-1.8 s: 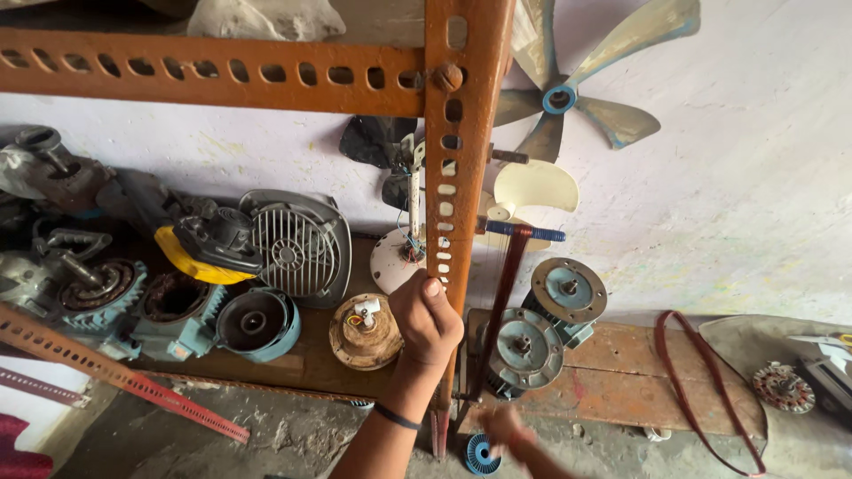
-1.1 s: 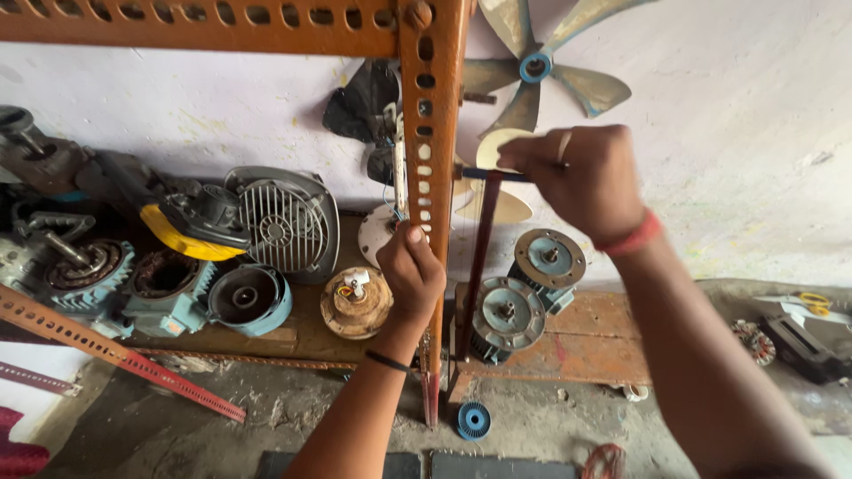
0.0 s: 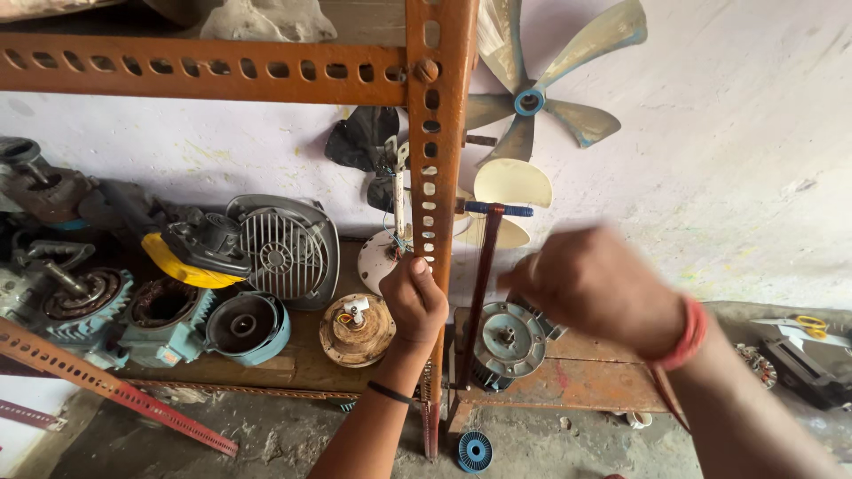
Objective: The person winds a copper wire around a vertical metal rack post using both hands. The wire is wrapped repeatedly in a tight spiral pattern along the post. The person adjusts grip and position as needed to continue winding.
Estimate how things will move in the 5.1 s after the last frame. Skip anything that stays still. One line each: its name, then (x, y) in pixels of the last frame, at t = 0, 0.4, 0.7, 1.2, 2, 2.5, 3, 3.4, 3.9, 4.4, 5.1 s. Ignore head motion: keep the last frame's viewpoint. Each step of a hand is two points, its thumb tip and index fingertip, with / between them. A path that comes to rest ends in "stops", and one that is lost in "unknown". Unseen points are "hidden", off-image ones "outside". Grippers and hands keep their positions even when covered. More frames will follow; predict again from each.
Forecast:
copper winding wire: (481, 286) (482, 295) (483, 300) (478, 283) (482, 298) (478, 296) (476, 304) (475, 300) stops
left hand: (416, 256)/(430, 267) (415, 254)/(425, 272) (416, 252)/(423, 270) (414, 256)/(426, 273) (414, 255)/(422, 275) (421, 412)/(420, 434) outside (443, 413)/(456, 418) outside outside (485, 477)/(482, 431)
right hand: (505, 280)/(516, 285) (473, 280)/(476, 294) (455, 435)/(454, 442) (493, 270)/(525, 280) (453, 429)/(449, 433) outside (470, 419)/(453, 431) outside (490, 410)/(463, 422) (494, 395)/(485, 402) (495, 214)/(488, 223)

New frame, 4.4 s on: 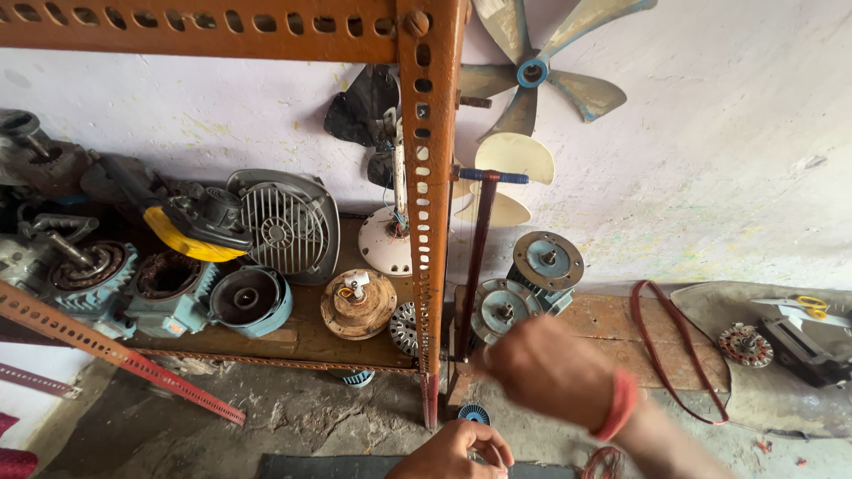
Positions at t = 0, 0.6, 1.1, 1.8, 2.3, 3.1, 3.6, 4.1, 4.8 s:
left hand: (502, 478)/(504, 472) (482, 441)/(480, 399) (453, 434)/(456, 416) (518, 456)/(523, 444) (441, 434)/(441, 426) (419, 114)/(431, 128) (405, 115)/(418, 137) (406, 115)/(421, 131) (400, 119)/(415, 139)
right hand: (489, 359)/(481, 365) (497, 185)/(489, 195) (452, 395)/(453, 405) (503, 223)/(525, 230) (470, 324)/(471, 329) (504, 284)/(535, 296) (475, 271)/(466, 273) (474, 356)/(463, 357) (469, 254)/(469, 257)

